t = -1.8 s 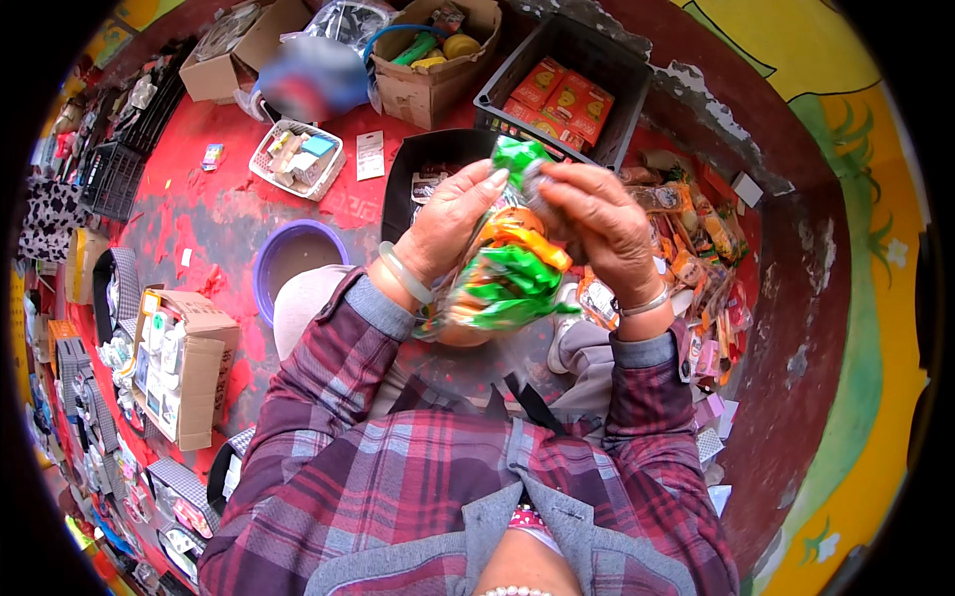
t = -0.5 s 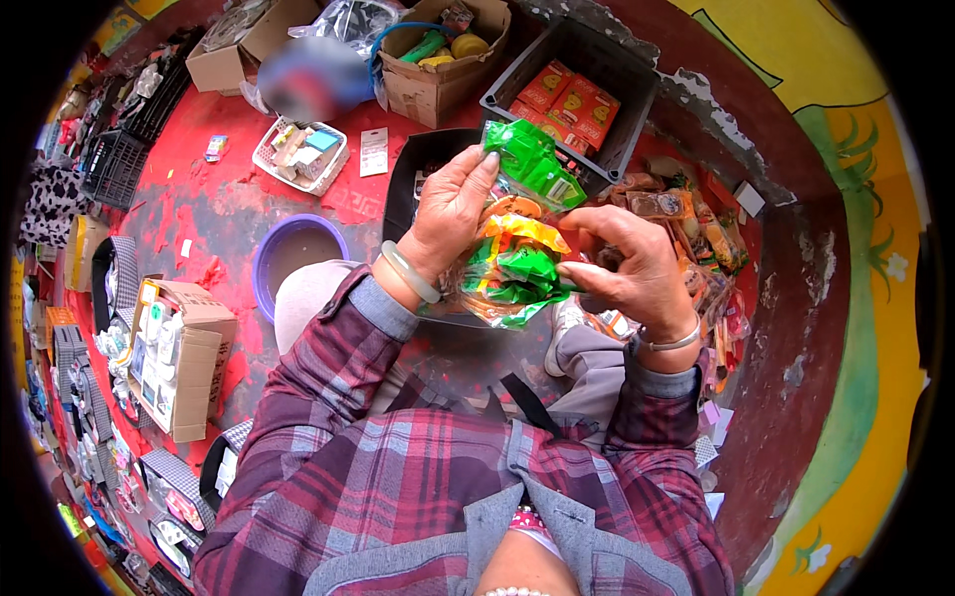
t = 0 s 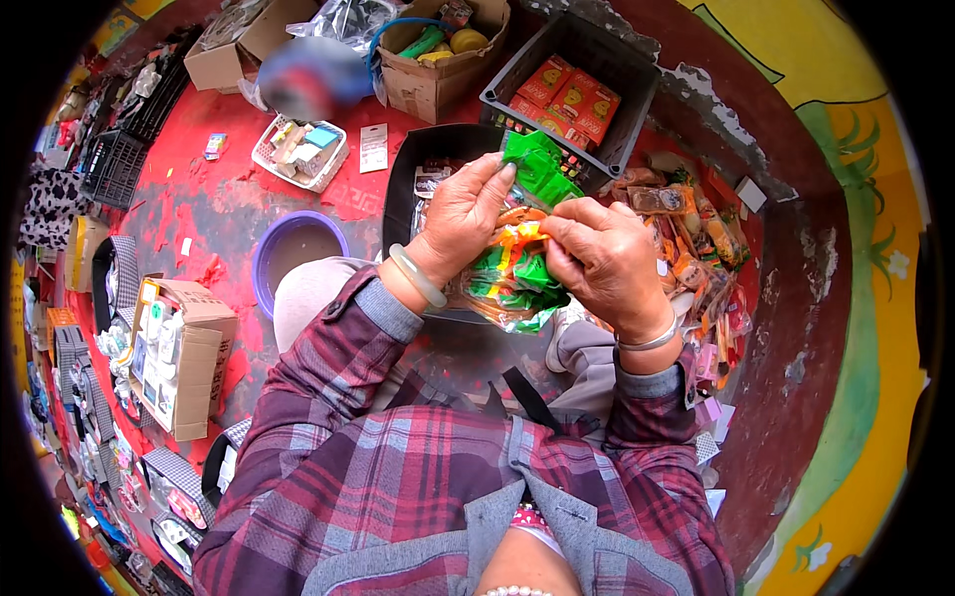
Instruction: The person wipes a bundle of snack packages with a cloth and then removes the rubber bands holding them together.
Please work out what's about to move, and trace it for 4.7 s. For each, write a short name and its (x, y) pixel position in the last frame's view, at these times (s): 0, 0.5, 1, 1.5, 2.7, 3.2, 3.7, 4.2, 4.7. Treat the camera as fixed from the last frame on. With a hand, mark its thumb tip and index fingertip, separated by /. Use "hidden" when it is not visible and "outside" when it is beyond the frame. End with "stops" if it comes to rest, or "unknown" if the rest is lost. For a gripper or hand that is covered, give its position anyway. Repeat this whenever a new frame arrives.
bundle of green and orange snack packages: (518, 238) (522, 263) (527, 253) (538, 249) (534, 287) (544, 251) (540, 218) (536, 226) (534, 235)
gray cloth: (598, 265) (594, 273) (616, 273) (608, 259) (552, 245) (679, 184) (652, 236) (633, 289) (616, 295)
left hand: (510, 172)/(523, 168) (551, 237)/(559, 198) (536, 203)/(547, 186) (544, 217)/(557, 177) (547, 259)/(565, 206) (538, 233)/(547, 172) (526, 228)/(525, 146) (534, 228)/(532, 153) (539, 224)/(539, 161)
right hand: (551, 241)/(547, 227) (576, 225)/(571, 221) (580, 229)/(581, 225) (588, 210)/(582, 222) (586, 256)/(568, 234) (678, 200)/(679, 170) (667, 219)/(654, 214) (601, 268)/(592, 228) (594, 259)/(580, 237)

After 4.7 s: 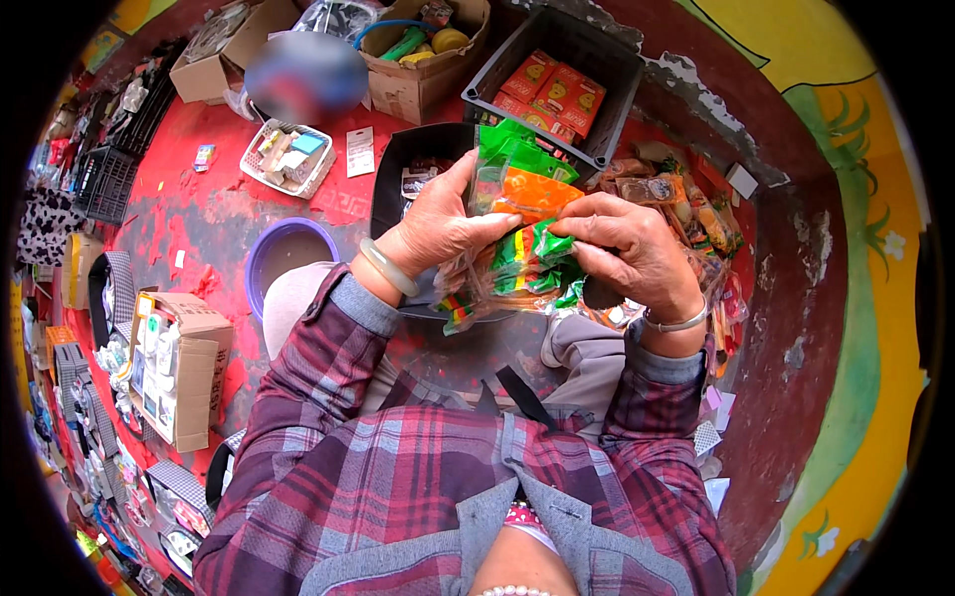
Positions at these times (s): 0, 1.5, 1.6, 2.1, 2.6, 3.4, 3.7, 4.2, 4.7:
bundle of green and orange snack packages: (515, 231) (521, 278) (522, 278) (523, 271) (518, 270) (514, 239) (514, 226) (512, 227) (519, 254)
gray cloth: (600, 288) (595, 285) (594, 283) (589, 276) (517, 220) (506, 216) (629, 222) (589, 298) (585, 288)
left hand: (519, 219)/(517, 156) (541, 262)/(553, 219) (542, 251)/(553, 215) (526, 223)/(546, 200) (515, 209)/(538, 189) (491, 190)/(511, 160) (472, 179)/(492, 148) (487, 180)/(505, 151) (519, 214)/(521, 163)
right hand: (576, 252)/(561, 230) (548, 230)/(556, 233) (549, 227)/(556, 228) (558, 206)/(562, 211) (547, 235)/(531, 208) (563, 216)/(551, 190) (653, 210)/(639, 207) (554, 255)/(548, 232) (564, 206)/(568, 211)

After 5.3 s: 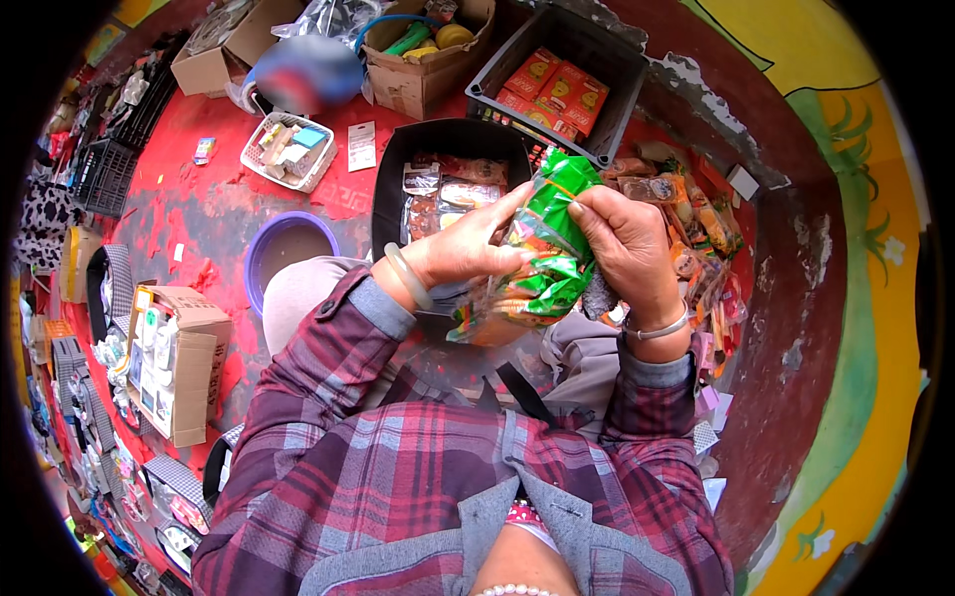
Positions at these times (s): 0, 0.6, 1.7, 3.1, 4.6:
bundle of green and orange snack packages: (534, 253) (533, 273) (537, 231) (525, 205) (533, 245)
gray cloth: (600, 292) (598, 299) (638, 205) (612, 284) hidden
left hand: (531, 262)/(542, 181) (541, 280)/(556, 218) (530, 246)/(533, 168) (519, 230)/(501, 136) (534, 267)/(534, 169)
right hand: (571, 208)/(576, 213) (557, 214)/(567, 218) (653, 211)/(646, 199) (581, 242)/(583, 214) (561, 218)/(564, 215)

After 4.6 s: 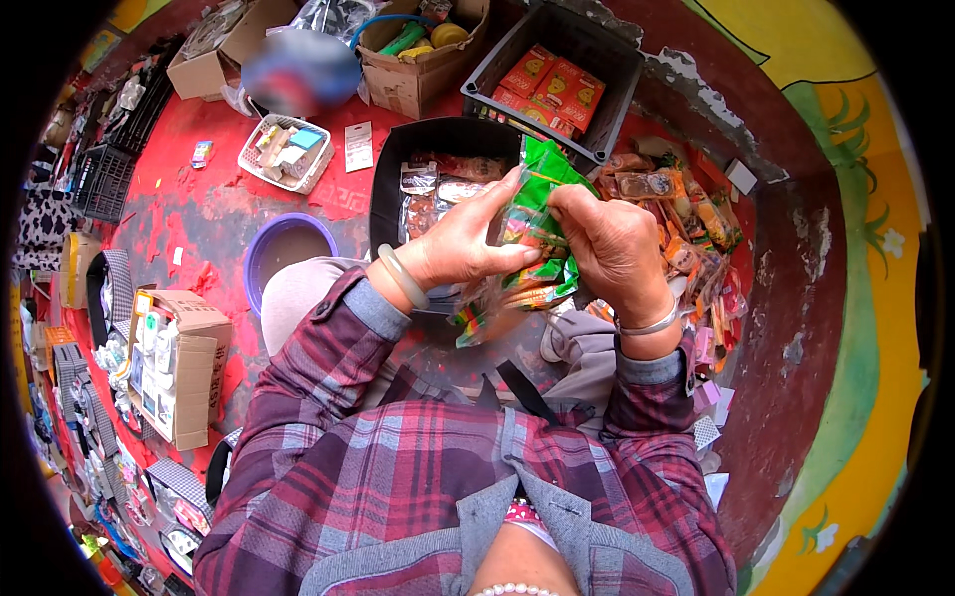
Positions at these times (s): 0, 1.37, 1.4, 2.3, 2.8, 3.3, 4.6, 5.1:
bundle of green and orange snack packages: (530, 241) (519, 241) (520, 240) (522, 228) (504, 186) (481, 170) (509, 234) (505, 260)
gray cloth: hidden (639, 186) (603, 205) (663, 179) (623, 203) (589, 258) (574, 295) (584, 298)
left hand: (532, 263)/(530, 166) (528, 241)/(528, 168) (531, 241)/(530, 168) (523, 241)/(516, 154) (497, 213)/(486, 119) (486, 175)/(454, 98) (521, 241)/(506, 153) (531, 259)/(535, 184)
right hand: (557, 214)/(560, 210) (632, 201)/(625, 177) (614, 213)/(603, 191) (665, 205)/(659, 188) (651, 208)/(630, 203) (581, 234)/(581, 219) (543, 227)/(547, 222) (547, 225)/(548, 215)

